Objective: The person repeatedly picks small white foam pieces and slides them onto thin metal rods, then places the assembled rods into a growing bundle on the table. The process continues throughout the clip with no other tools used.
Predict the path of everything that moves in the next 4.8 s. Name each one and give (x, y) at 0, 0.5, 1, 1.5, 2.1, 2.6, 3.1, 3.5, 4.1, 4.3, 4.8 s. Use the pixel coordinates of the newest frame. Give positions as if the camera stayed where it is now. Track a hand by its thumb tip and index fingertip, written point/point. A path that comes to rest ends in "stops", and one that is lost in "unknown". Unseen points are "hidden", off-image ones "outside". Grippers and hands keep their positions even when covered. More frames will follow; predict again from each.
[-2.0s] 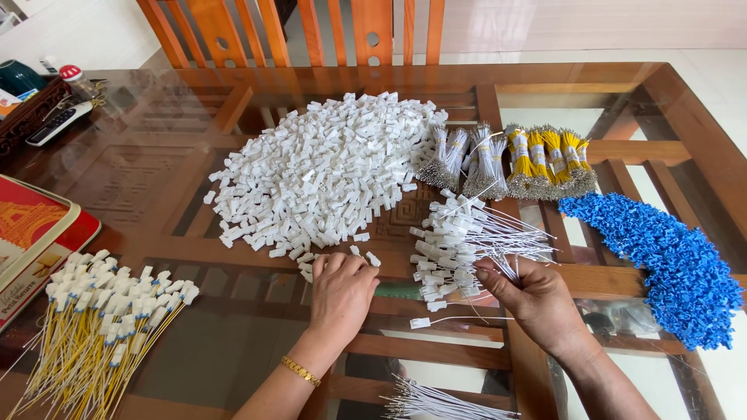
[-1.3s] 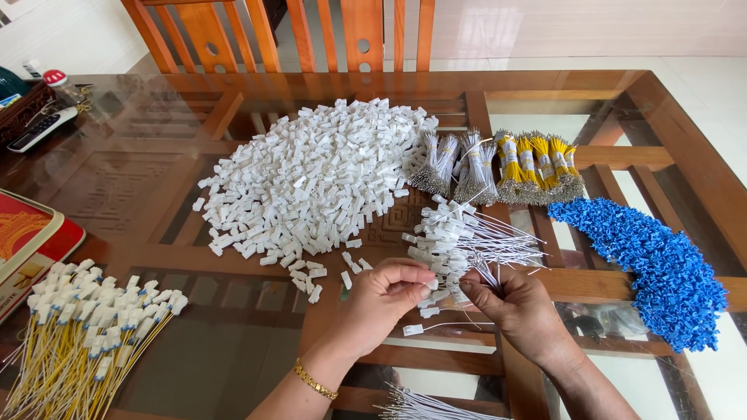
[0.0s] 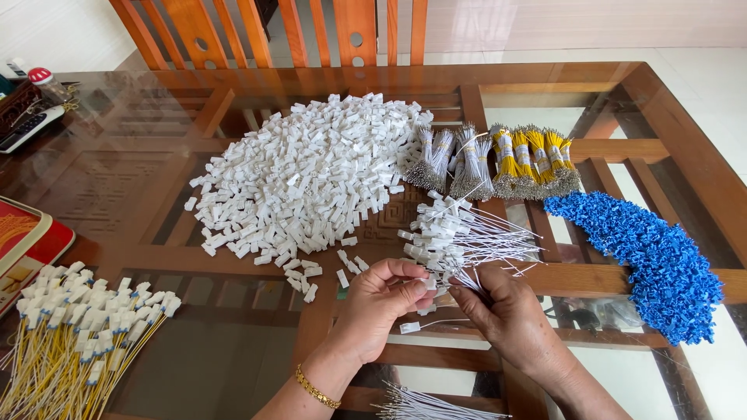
small bunch of thin white wires: (468, 280) (457, 292) (525, 232) (484, 263) (471, 272) (464, 277) (468, 277) (472, 276) (457, 285) (469, 281) (462, 287)
left hand: (423, 289)/(422, 276) (432, 294)/(427, 285) (389, 270)/(375, 246) (374, 269)/(372, 255) (431, 294)/(437, 280) (428, 287)/(433, 273) (437, 292)/(441, 280) (422, 285)/(430, 272) (430, 296)/(434, 282) (429, 294)/(435, 277) (436, 297)/(440, 288)
right hand: (456, 297)/(473, 308) (451, 305)/(453, 295) (503, 261)/(489, 243) (467, 276)/(461, 268) (455, 291)/(453, 289) (451, 294)/(451, 295) (454, 292)/(450, 291) (459, 293)/(460, 286) (452, 301)/(451, 298) (457, 294)/(464, 296) (459, 301)/(458, 294)

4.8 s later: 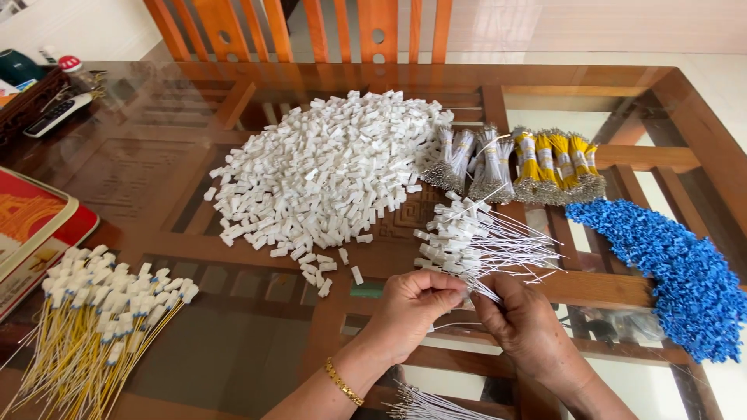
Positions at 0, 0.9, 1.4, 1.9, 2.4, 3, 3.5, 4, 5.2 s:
small bunch of thin white wires: (484, 291) (500, 264) (501, 274) (495, 276) (488, 279) (539, 253) (484, 277) (489, 280) (483, 281)
left hand: (458, 299)/(462, 290) (389, 251)/(393, 247) (441, 274)/(438, 260) (443, 276)/(445, 264) (448, 284)/(452, 271) (415, 278)/(418, 242) (362, 274)/(357, 278) (452, 289)/(455, 284) (445, 282)/(447, 268)
right hand: (481, 305)/(479, 298) (481, 278)/(479, 288) (480, 291)/(486, 296) (479, 294)/(488, 297) (477, 296)/(485, 300) (523, 261)/(509, 252) (468, 293)/(458, 283) (475, 297)/(471, 293) (469, 293)/(478, 296)

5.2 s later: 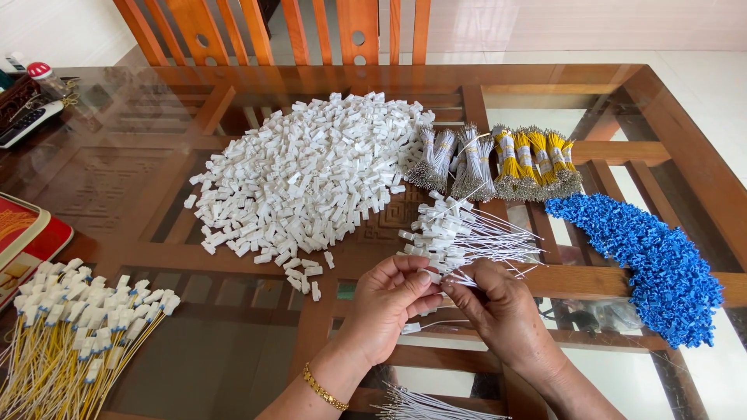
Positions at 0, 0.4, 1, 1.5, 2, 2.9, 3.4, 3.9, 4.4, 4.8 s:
small bunch of thin white wires: (462, 278) (460, 275) (472, 261) (481, 248) (481, 264) (479, 266) (477, 274) (467, 280) (463, 282) (464, 266)
small white connector piece: (344, 356) (344, 356) (344, 356) (384, 297) (432, 269) hidden hidden hidden hidden hidden
left hand: (425, 280)/(427, 266) (429, 278)/(428, 264) (365, 339)/(356, 310) (384, 309)/(381, 297) (421, 262)/(424, 254) (422, 272)/(433, 247) (427, 280)/(434, 267) (428, 279)/(437, 267) (434, 279)/(438, 269) (340, 260)/(308, 259)
right hand: (449, 290)/(458, 293) (452, 287)/(458, 286) (470, 272)/(464, 260) (475, 264)/(469, 249) (462, 286)/(462, 275) (474, 279)/(475, 276) (473, 289)/(478, 281) (465, 293)/(462, 285) (469, 294)/(464, 277) (464, 278)/(457, 267)

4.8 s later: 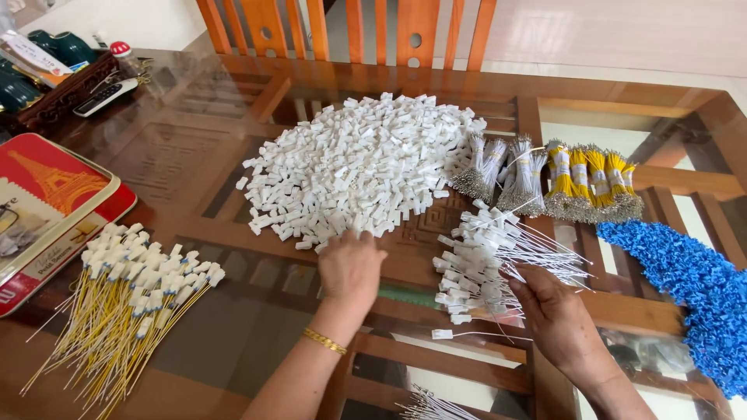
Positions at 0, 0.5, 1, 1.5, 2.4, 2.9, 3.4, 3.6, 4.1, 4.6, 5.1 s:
small bunch of thin white wires: (515, 274) (515, 279) (517, 280) (520, 279) (520, 284) (502, 290) (533, 258) (537, 262) (518, 284) (524, 281) (534, 283)
left hand: (385, 253)/(355, 249) (435, 267)/(450, 246) (489, 282)/(493, 282) (490, 283)/(495, 277) (475, 272)/(475, 271) (482, 284)/(477, 278) (365, 281)/(351, 274) (358, 282)/(357, 271) (485, 289)/(490, 280) (491, 289)/(496, 283) (482, 282)/(489, 276)
right hand: (513, 287)/(507, 275) (509, 290)/(498, 289) (507, 292)/(503, 282) (511, 291)/(506, 293) (510, 294)/(518, 300) (503, 305)/(504, 300) (531, 272)/(530, 266) (527, 279)/(522, 253) (516, 300)/(509, 290) (511, 297)/(509, 296) (518, 301)/(522, 300)

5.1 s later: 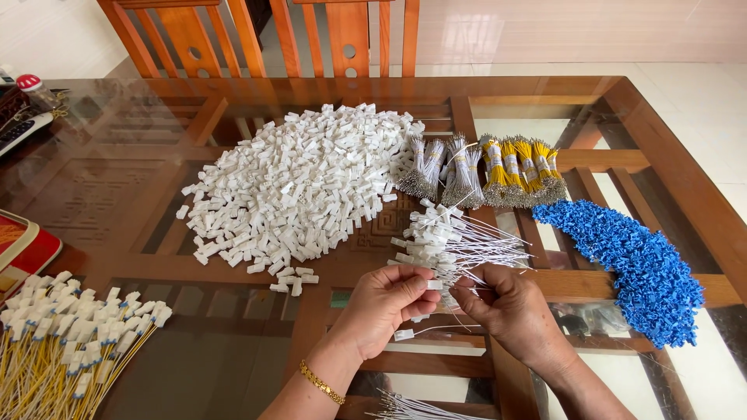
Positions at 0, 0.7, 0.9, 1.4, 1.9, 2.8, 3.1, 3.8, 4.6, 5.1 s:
small bunch of thin white wires: (470, 276) (466, 280) (462, 278) (498, 240) (473, 269) (460, 281) (463, 280) (456, 283) (488, 233) (517, 256)
white wire with white connector: hidden hidden hidden hidden (402, 328) (402, 328) (402, 328) (402, 328) (402, 328) (394, 307)
left hand: (423, 284)/(430, 277) (419, 280)/(426, 275) (424, 282)/(430, 275) (379, 287)/(384, 272) (312, 281)/(310, 276) (429, 293)/(436, 284) (417, 291)/(423, 273) (422, 289)/(425, 277) (433, 267)/(435, 257) (378, 308)/(378, 283)
right hand: (458, 296)/(462, 295) (455, 297)/(457, 298) (454, 296)/(458, 297) (491, 257)/(481, 246) (459, 285)/(452, 279) (447, 298)/(443, 292) (455, 295)/(455, 294) (446, 299)/(448, 297) (481, 244)/(478, 253) (507, 268)/(499, 266)

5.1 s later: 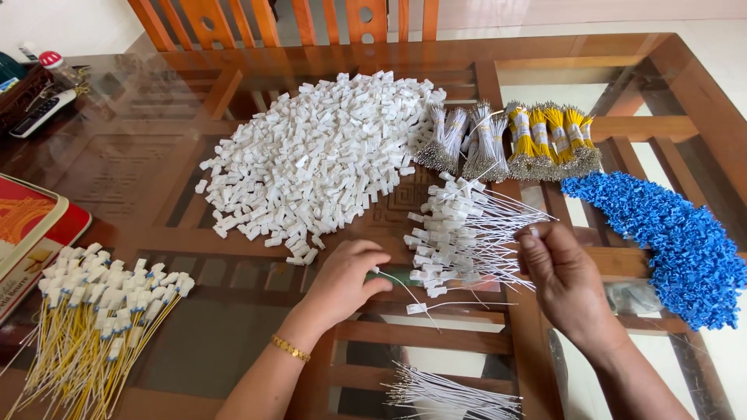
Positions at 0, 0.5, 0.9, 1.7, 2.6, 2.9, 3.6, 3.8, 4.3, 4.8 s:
small bunch of thin white wires: (532, 232) (498, 253) (479, 261) (460, 277) (475, 249) (462, 253) (461, 264) (456, 267) (464, 261) (464, 251)
left hand: (386, 286)/(386, 261) (434, 269)/(435, 256) (320, 251)/(307, 231) (454, 288)/(460, 283) (429, 260)/(445, 229) (427, 247)/(429, 236) (431, 258)/(427, 250) (427, 264)/(422, 254) (432, 258)/(428, 246) (432, 259)/(428, 249)
right hand: (522, 245)/(513, 242) (500, 267)/(499, 266) (484, 275)/(478, 265) (466, 291)/(463, 287) (476, 261)/(474, 266) (464, 268)/(468, 273) (461, 279)/(475, 280) (463, 281)/(473, 279) (468, 273)/(475, 273) (466, 270)/(472, 271)

